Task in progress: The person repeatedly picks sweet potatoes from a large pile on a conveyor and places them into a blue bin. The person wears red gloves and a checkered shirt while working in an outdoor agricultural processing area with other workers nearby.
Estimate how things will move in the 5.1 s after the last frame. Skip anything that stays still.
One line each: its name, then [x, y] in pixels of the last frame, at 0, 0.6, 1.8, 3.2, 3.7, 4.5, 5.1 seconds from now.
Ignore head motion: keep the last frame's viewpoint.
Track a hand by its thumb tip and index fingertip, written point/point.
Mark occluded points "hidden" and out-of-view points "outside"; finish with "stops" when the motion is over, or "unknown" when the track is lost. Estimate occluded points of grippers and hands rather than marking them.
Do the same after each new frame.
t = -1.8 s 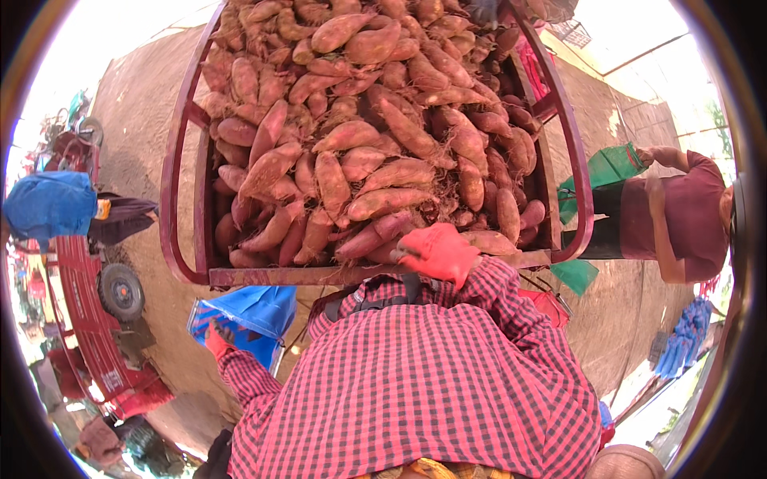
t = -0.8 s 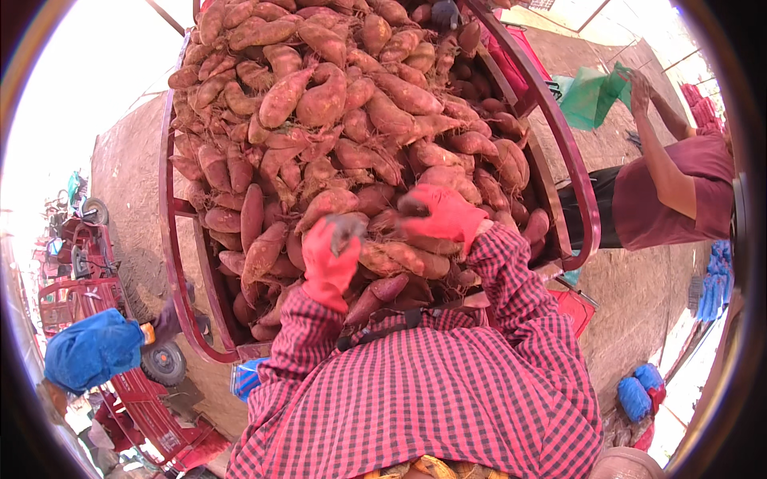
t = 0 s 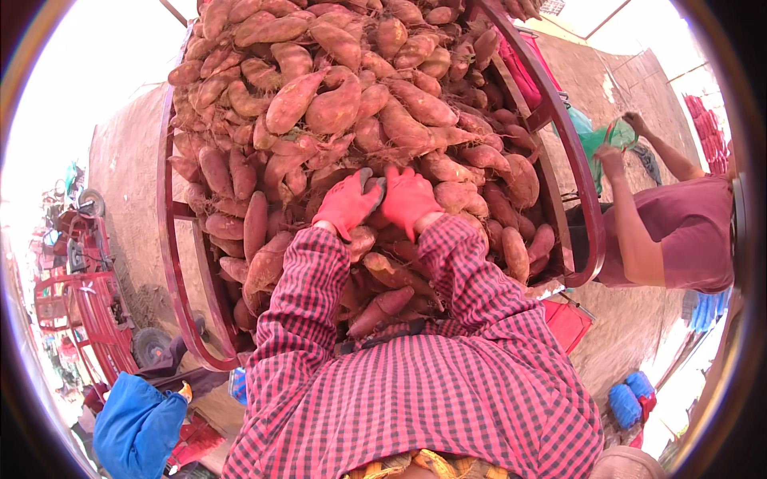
pale tapered sweet potato: hidden [307, 264] [253, 347] [292, 323] hidden hidden hidden
small knobbly sweet potato: hidden [380, 198] [257, 331] hidden hidden hidden hidden
left hand: [377, 186]/[364, 174] [284, 251]/[323, 223] [230, 354]/[241, 325] [298, 324]/[300, 295] [325, 362]/[312, 349] [252, 371]/[248, 373] [301, 239]/[298, 226]
right hand: [389, 193]/[396, 172] [377, 192]/[368, 194] [348, 155]/[356, 118] [323, 336]/[311, 306] [285, 364]/[293, 348] [313, 199]/[322, 173] [342, 313]/[340, 287]

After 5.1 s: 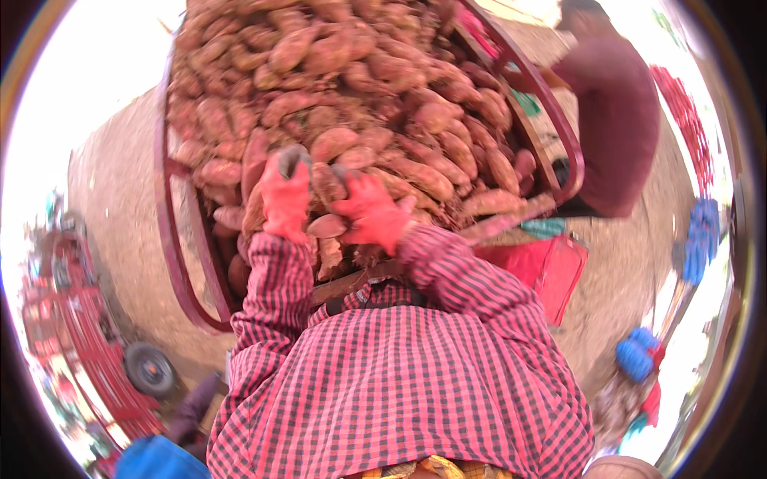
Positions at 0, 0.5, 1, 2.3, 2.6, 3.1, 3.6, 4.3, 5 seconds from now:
short pink sweet potato: [334, 144] [328, 140] [327, 143] [296, 284] [315, 295] [341, 268] [324, 268] [334, 243] [310, 253]
slender curved sweet potato: hidden hidden hidden [361, 162] [361, 162] [361, 162] [361, 162] [361, 162] [409, 179]
left hand: [304, 161]/[300, 152] [318, 137]/[317, 129] [333, 142]/[315, 131] [274, 269]/[285, 251] [299, 279]/[314, 266] [334, 249]/[353, 243] [316, 247]/[340, 242] [326, 223]/[348, 219] [290, 236]/[324, 219]
right hand: [349, 236]/[344, 208] [579, 259]/[593, 262] [430, 234]/[438, 217] [406, 216]/[403, 197] [423, 206]/[430, 191] [389, 231]/[383, 208] [375, 199]/[382, 181] [366, 206]/[385, 190] [417, 162]/[409, 154]

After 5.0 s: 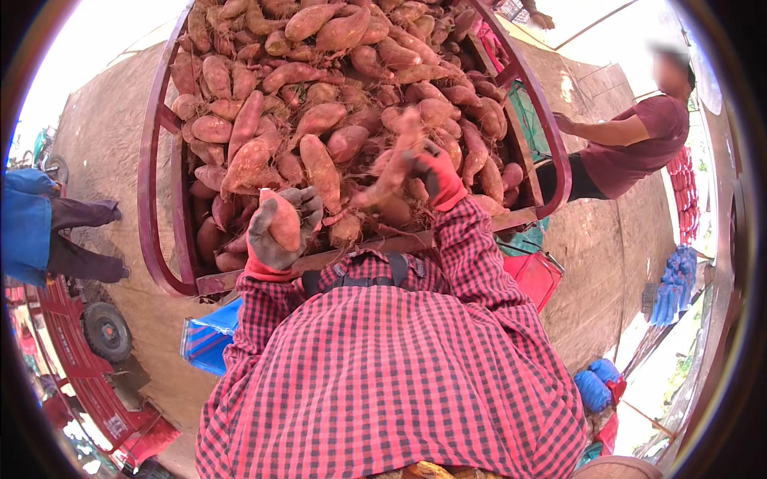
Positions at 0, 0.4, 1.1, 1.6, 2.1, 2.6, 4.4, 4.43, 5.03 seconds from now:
short pink sweet potato: [283, 222] [317, 236] [238, 376] hidden hidden hidden hidden hidden hidden
slender curved sweet potato: [397, 164] [365, 167] [218, 350] hidden hidden hidden hidden hidden hidden
plump curved sweet potato: [319, 120] [319, 120] [319, 120] [319, 120] [323, 145] [247, 163] hidden hidden hidden
long orange-brown sweet potato: [320, 171] [320, 171] [320, 171] [318, 166] [372, 218] stops
left hand: [266, 201]/[303, 190] [324, 210]/[339, 205] [213, 365]/[226, 356] [287, 187]/[267, 176] [310, 165]/[273, 159] [231, 171]/[250, 157] [289, 179]/[280, 165] [294, 169]/[283, 152] [250, 146]/[268, 142]
right hand: [407, 151]/[400, 143] [375, 135]/[367, 139] [428, 124]/[417, 135] [321, 197]/[342, 148] [373, 183]/[381, 157] [329, 188]/[319, 152] [353, 91]/[351, 91] [371, 84]/[368, 84] [308, 98]/[322, 80]

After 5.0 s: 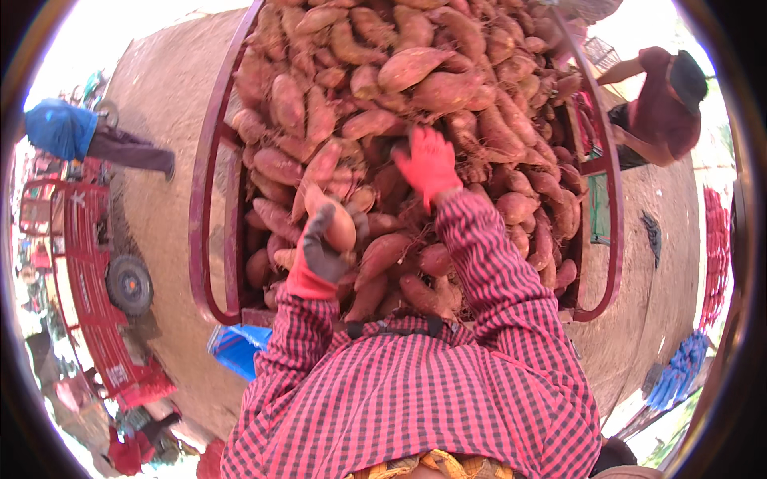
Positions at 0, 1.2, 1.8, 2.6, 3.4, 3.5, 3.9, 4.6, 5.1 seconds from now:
smooth orange-pink sweet potato: [332, 219] [361, 201] [279, 243] [243, 365] hidden hidden hidden hidden hidden
pointed pink sweet potato: hidden hidden hidden hidden [424, 222] [418, 217] [346, 224] [337, 221] [339, 214]
left hand: [322, 208]/[341, 202] [371, 215]/[361, 199] [265, 226]/[296, 201] [224, 355]/[232, 348] [390, 198]/[391, 194] [388, 193]/[402, 189] [319, 184]/[368, 192] [308, 182]/[351, 180] [319, 176]/[344, 163]
right hand: [391, 154]/[410, 134] [395, 196]/[397, 175] [401, 194]/[399, 183] [395, 247]/[394, 230] [448, 237]/[434, 227] [444, 233]/[429, 225] [421, 188]/[431, 160] [377, 165]/[393, 164] [437, 155]/[420, 152]

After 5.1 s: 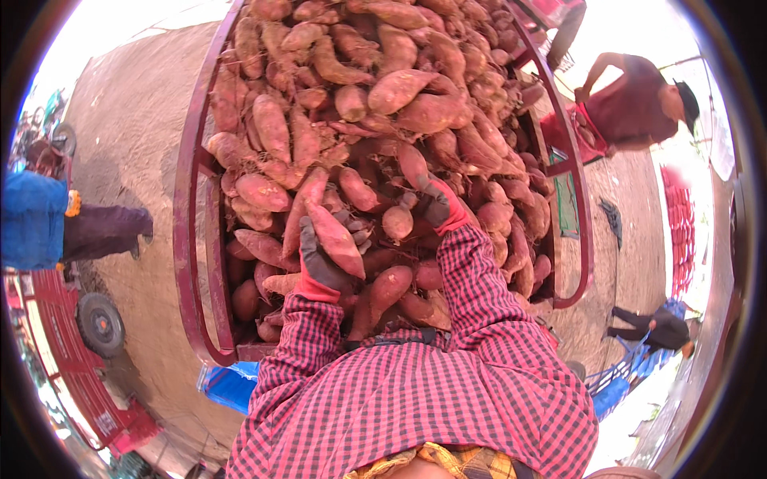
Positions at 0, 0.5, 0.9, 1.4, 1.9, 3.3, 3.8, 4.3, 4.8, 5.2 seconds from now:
pointed pink sweet potato: [334, 239] [354, 237] [337, 229] [342, 232] [366, 238] hidden hidden hidden hidden hidden
handful of pale sweet potatoes: hidden hidden hidden hidden hidden hidden hidden hidden [397, 304] [526, 302]
pair of long sweet potatoes: hidden hidden hidden hidden hidden [310, 300] [314, 284] [303, 287] [301, 290] [398, 297]
small pink sweet potato: hidden [408, 190] [467, 258] hidden hidden hidden hidden hidden hidden hidden
small oval sweet potato: hidden hidden hidden hidden hidden hidden [427, 265] [414, 318] hidden hidden
left hand: [313, 203]/[333, 187] [333, 214]/[355, 209] [345, 194]/[354, 186] [324, 216]/[345, 208] [355, 233]/[364, 228] [254, 377]/[272, 379] [322, 307]/[319, 257] [325, 303]/[326, 276] [280, 260]/[278, 250] [365, 276]/[376, 271]
right hand: [421, 173]/[402, 170] [409, 195]/[422, 178] [467, 277]/[485, 257] [532, 294]/[539, 283] [394, 183]/[416, 167] [414, 245]/[406, 239] [382, 291]/[369, 262] [414, 346]/[419, 307] [398, 342]/[396, 306] [536, 314]/[514, 282]

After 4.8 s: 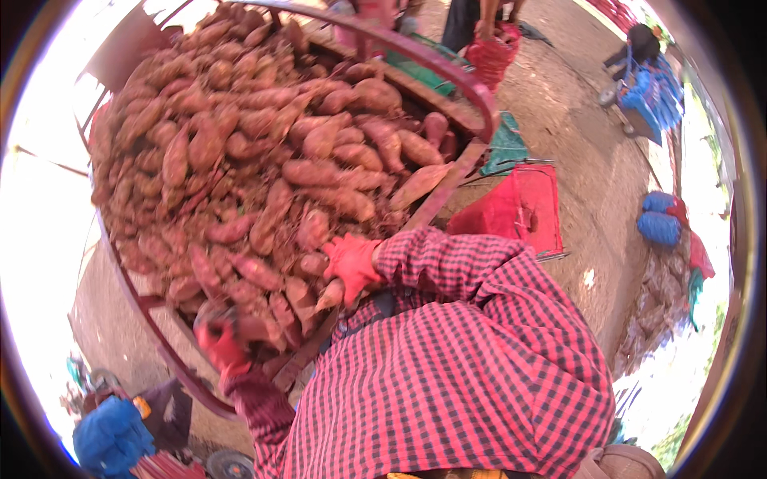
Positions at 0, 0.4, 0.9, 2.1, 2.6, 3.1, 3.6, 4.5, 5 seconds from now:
handful of pale sweet potatoes: [324, 278] [374, 179] [516, 68] hidden hidden hidden hidden hidden hidden
pair of long sweet potatoes: [249, 327] [274, 279] [353, 210] [436, 84] [502, 65] hidden hidden hidden hidden
long purple-red sweet potato: [205, 273] [205, 273] [205, 273] [205, 273] [205, 273] [205, 273] [205, 273] [206, 270] [237, 247]
left hand: [224, 320]/[219, 314] [238, 286]/[246, 276] [321, 208]/[330, 203] [379, 57]/[390, 60] [467, 36]/[474, 47] [446, 144]/[450, 142] [274, 274]/[271, 271] [227, 272]/[200, 272] [243, 245]/[233, 234]
right hand: [350, 306]/[332, 279] [377, 181]/[353, 175] [534, 61]/[511, 59] [483, 146]/[480, 153] [527, 82]/[505, 69] [489, 71]/[483, 64] [332, 184]/[332, 161] [275, 244]/[261, 229] [336, 163]/[315, 171]

